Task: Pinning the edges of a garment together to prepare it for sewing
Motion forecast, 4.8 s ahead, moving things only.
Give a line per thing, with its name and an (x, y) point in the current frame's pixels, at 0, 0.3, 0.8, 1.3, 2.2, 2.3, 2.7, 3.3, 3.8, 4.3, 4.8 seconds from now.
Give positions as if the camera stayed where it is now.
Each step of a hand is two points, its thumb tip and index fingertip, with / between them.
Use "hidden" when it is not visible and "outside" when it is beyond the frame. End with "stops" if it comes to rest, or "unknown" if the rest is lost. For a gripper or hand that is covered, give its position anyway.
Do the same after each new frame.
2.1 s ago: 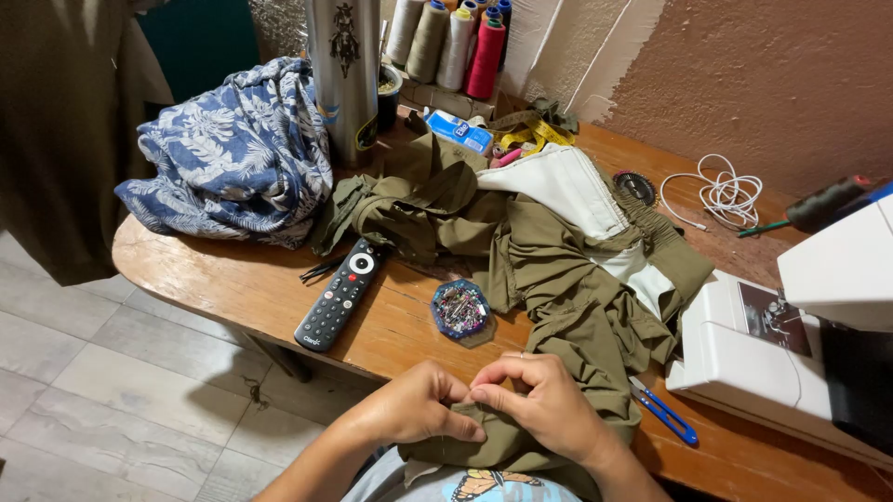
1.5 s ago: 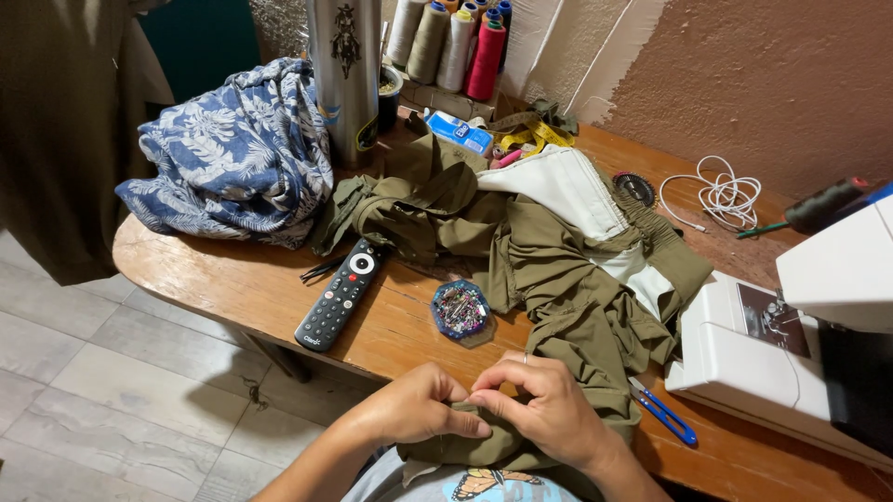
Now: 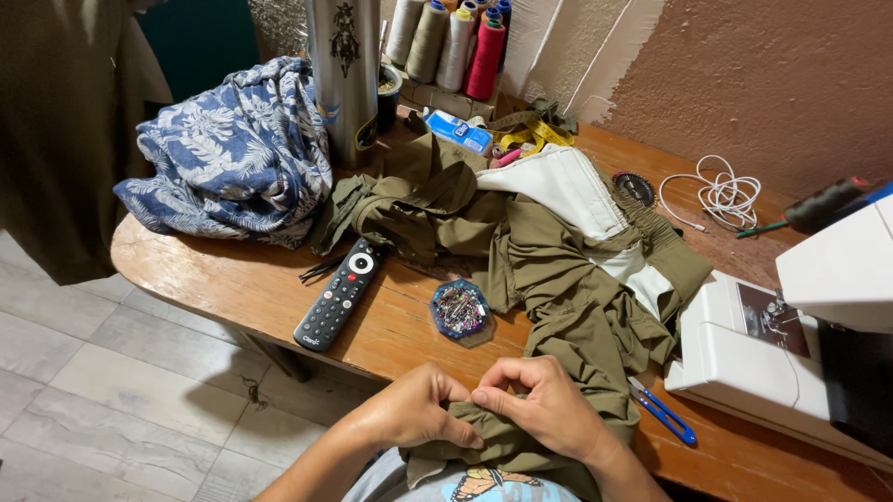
olive green garment piece: (513, 446) (514, 447) (514, 446) (516, 446) (513, 444) (513, 444) (522, 444) (521, 449) (516, 445) (525, 438) (549, 439)
sewing pin: hidden hidden hidden hidden (481, 399) (483, 399) (487, 399) (480, 402) (474, 406) (468, 409) (438, 405)
left hand: (483, 446)/(485, 435) (484, 447)/(486, 433) (486, 450)/(484, 439) (484, 446)/(477, 439) (481, 410)/(473, 423) (481, 413)/(468, 424) (496, 452)/(481, 441) (492, 448)/(489, 437) (488, 414)/(464, 428) (469, 435)/(462, 435) (431, 435)/(421, 426)
right hand: (471, 395)/(480, 403) (468, 398)/(478, 404) (469, 401)/(480, 407) (474, 391)/(475, 399) (494, 391)/(480, 404) (494, 387)/(481, 397) (495, 394)/(485, 401) (490, 401)/(484, 402) (499, 400)/(483, 404) (549, 443)/(580, 438) (627, 414)/(619, 424)

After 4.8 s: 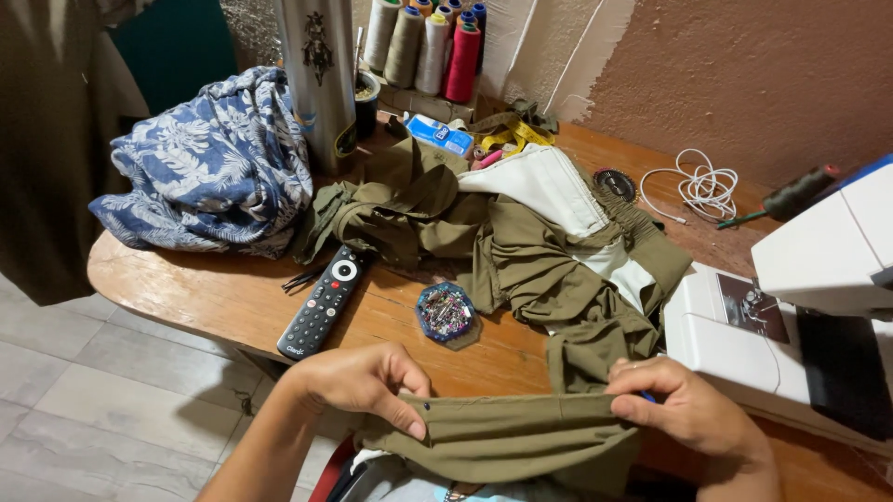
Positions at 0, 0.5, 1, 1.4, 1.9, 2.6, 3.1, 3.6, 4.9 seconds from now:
olive green garment piece: (537, 435) (529, 406) (539, 388) (528, 391) (514, 399) (511, 403) (574, 380) stops
sewing pin: (427, 407) (410, 404) (389, 407) (404, 396) hidden hidden hidden hidden hidden
sewing pin: hidden hidden hidden hidden hidden (473, 317) (441, 372) (440, 378) (445, 370)
left hand: (420, 437)/(411, 428) (407, 437)/(375, 429) (394, 433)/(378, 434) (396, 422)/(394, 413) (412, 415)/(398, 416) (433, 418)/(395, 404) (444, 408)/(433, 411) (449, 394)/(400, 396) (452, 405)/(436, 409)
right hand: (613, 407)/(606, 417) (676, 315)/(649, 295) (730, 323)/(734, 314) (642, 330)/(639, 298) (443, 304)/(446, 296) (479, 328)/(472, 315) (444, 369)/(444, 365) (441, 377)/(443, 370) (445, 360)/(445, 361)

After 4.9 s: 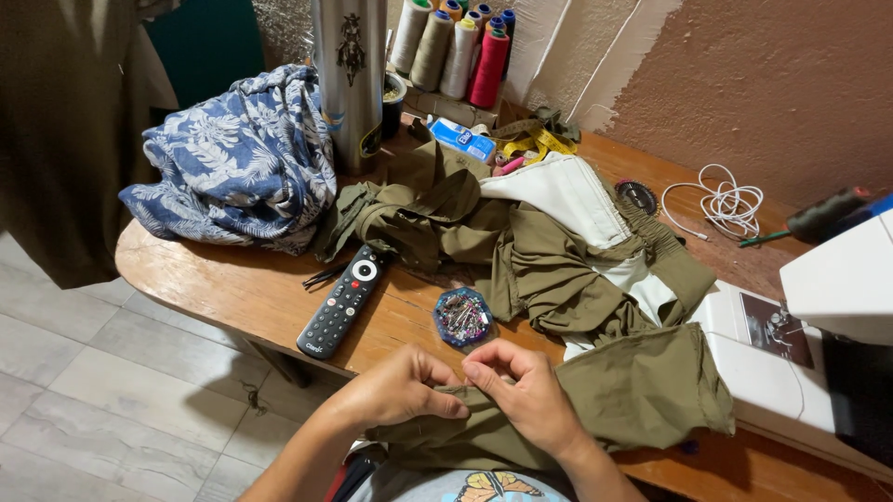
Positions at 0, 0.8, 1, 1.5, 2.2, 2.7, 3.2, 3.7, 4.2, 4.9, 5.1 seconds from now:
left hand: (470, 412)/(454, 416) (472, 405)/(433, 410) (471, 404)/(433, 409) (470, 420)/(453, 417) (467, 419)/(461, 416) (463, 421)/(462, 414) (468, 418)/(439, 421) (467, 412)/(439, 417) (468, 426)/(458, 422) (465, 426)/(462, 418) (463, 429)/(455, 419)
right hand: (465, 367)/(464, 368) (464, 387)/(467, 379) (461, 389)/(466, 384) (464, 376)/(463, 377) (463, 379)/(462, 381) (462, 383)/(466, 385) (462, 387)/(470, 386) (461, 393)/(467, 393) (463, 381)/(466, 384) (462, 389)/(464, 389) (470, 384)/(464, 383)

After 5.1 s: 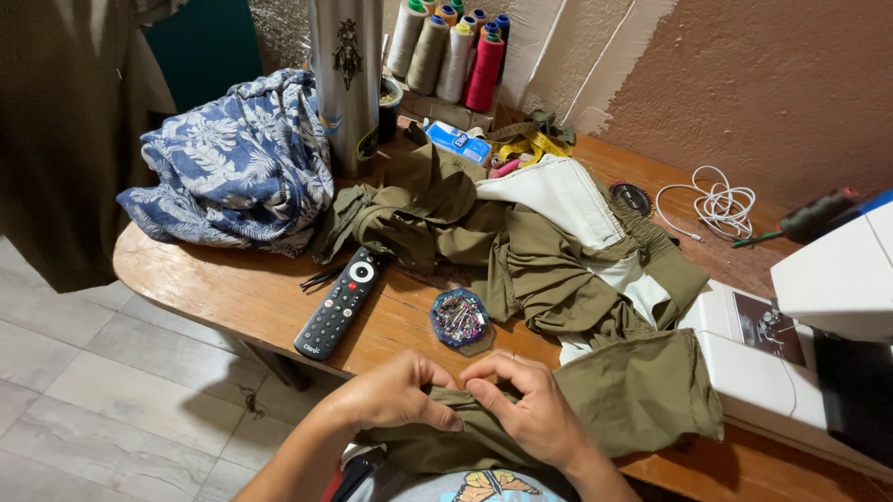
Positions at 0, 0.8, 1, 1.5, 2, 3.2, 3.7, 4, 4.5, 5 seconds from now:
olive green garment piece: (597, 400) (597, 400) (597, 399) (594, 400) (595, 399) (546, 423) (536, 441) (542, 420) stops
left hand: (460, 428)/(452, 418) (470, 431)/(446, 424) (466, 430)/(454, 421) (462, 401)/(449, 399) (462, 404)/(455, 401) (463, 415)/(461, 411) (464, 410)/(472, 404) stops
right hand: (467, 383)/(461, 383) (473, 388)/(471, 375) (476, 385)/(470, 367) (461, 449)/(444, 370) (461, 458)/(449, 378) (538, 383)/(536, 357) (477, 400)/(489, 392) (518, 330)/(511, 288) (465, 323)/(462, 319) (453, 323)/(453, 319)

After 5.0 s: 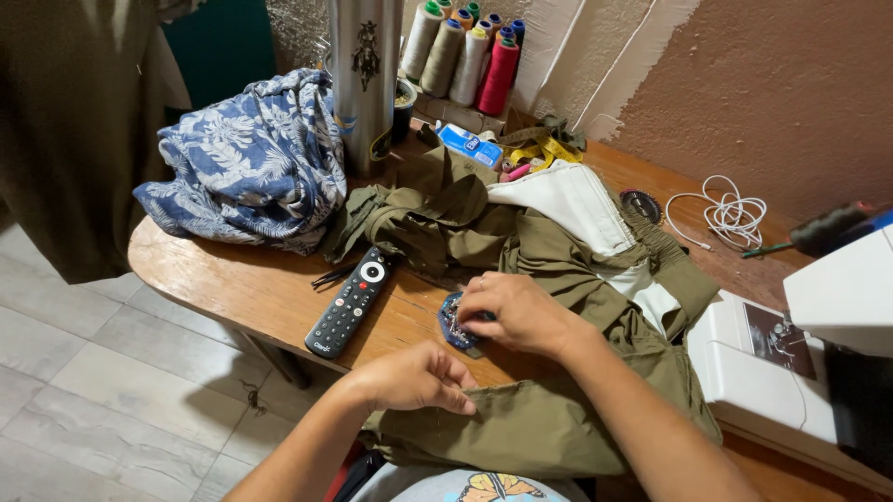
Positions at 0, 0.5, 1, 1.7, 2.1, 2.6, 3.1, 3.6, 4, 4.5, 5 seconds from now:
olive green garment piece: (544, 424) (547, 427) (532, 449) (609, 406) stops
sewing pin: hidden (499, 346) (483, 390) (483, 395) (482, 395) (481, 393) (484, 378) stops
left hand: (473, 413)/(475, 407) (471, 420)/(477, 411) (484, 419)/(473, 418) (487, 408)/(454, 409) (487, 409)/(456, 410) (487, 409)/(455, 409) (491, 418)/(449, 403) (491, 416)/(445, 402) (490, 417)/(456, 410) (489, 417)/(478, 416) (488, 416)/(478, 417)
right hand: (462, 326)/(462, 322) (512, 339)/(506, 338) (491, 379)/(489, 378) (487, 390)/(489, 384) (486, 393)/(489, 393) (484, 386)/(488, 385) (484, 370)/(485, 375) (480, 366)/(482, 370) (477, 370)/(483, 376) (481, 370)/(475, 374) (481, 370)/(483, 377)

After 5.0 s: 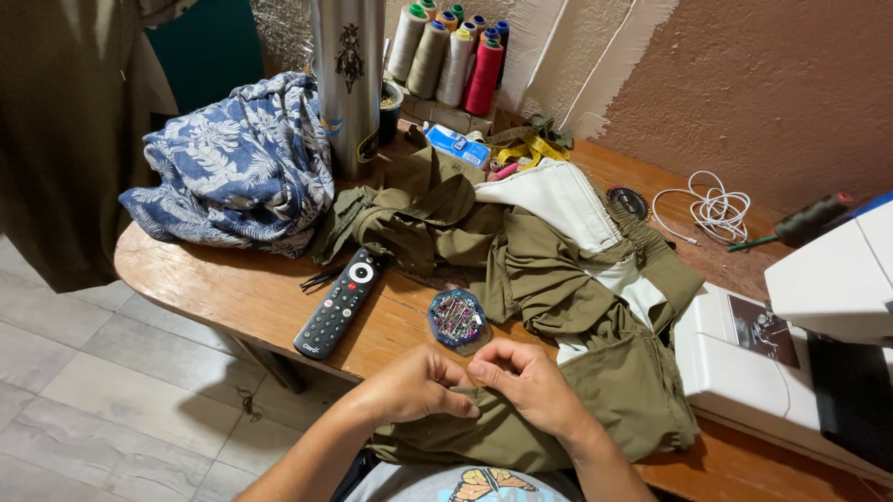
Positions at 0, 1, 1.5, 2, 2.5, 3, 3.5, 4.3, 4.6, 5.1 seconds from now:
left hand: (479, 411)/(469, 412) (482, 415)/(439, 403) (486, 413)/(450, 411) (481, 423)/(448, 409) (478, 425)/(476, 412) (476, 422)/(481, 408) (476, 423)/(466, 416) (476, 422)/(471, 413) (476, 422)/(474, 413) (476, 424)/(459, 415)
right hand: (471, 366)/(473, 374) (468, 375)/(470, 369) (468, 389)/(482, 387) (472, 378)/(477, 382) (470, 372)/(472, 376) (467, 375)/(473, 382) (472, 375)/(471, 383) (473, 375)/(468, 381) (469, 380)/(475, 386) (467, 385)/(474, 383)

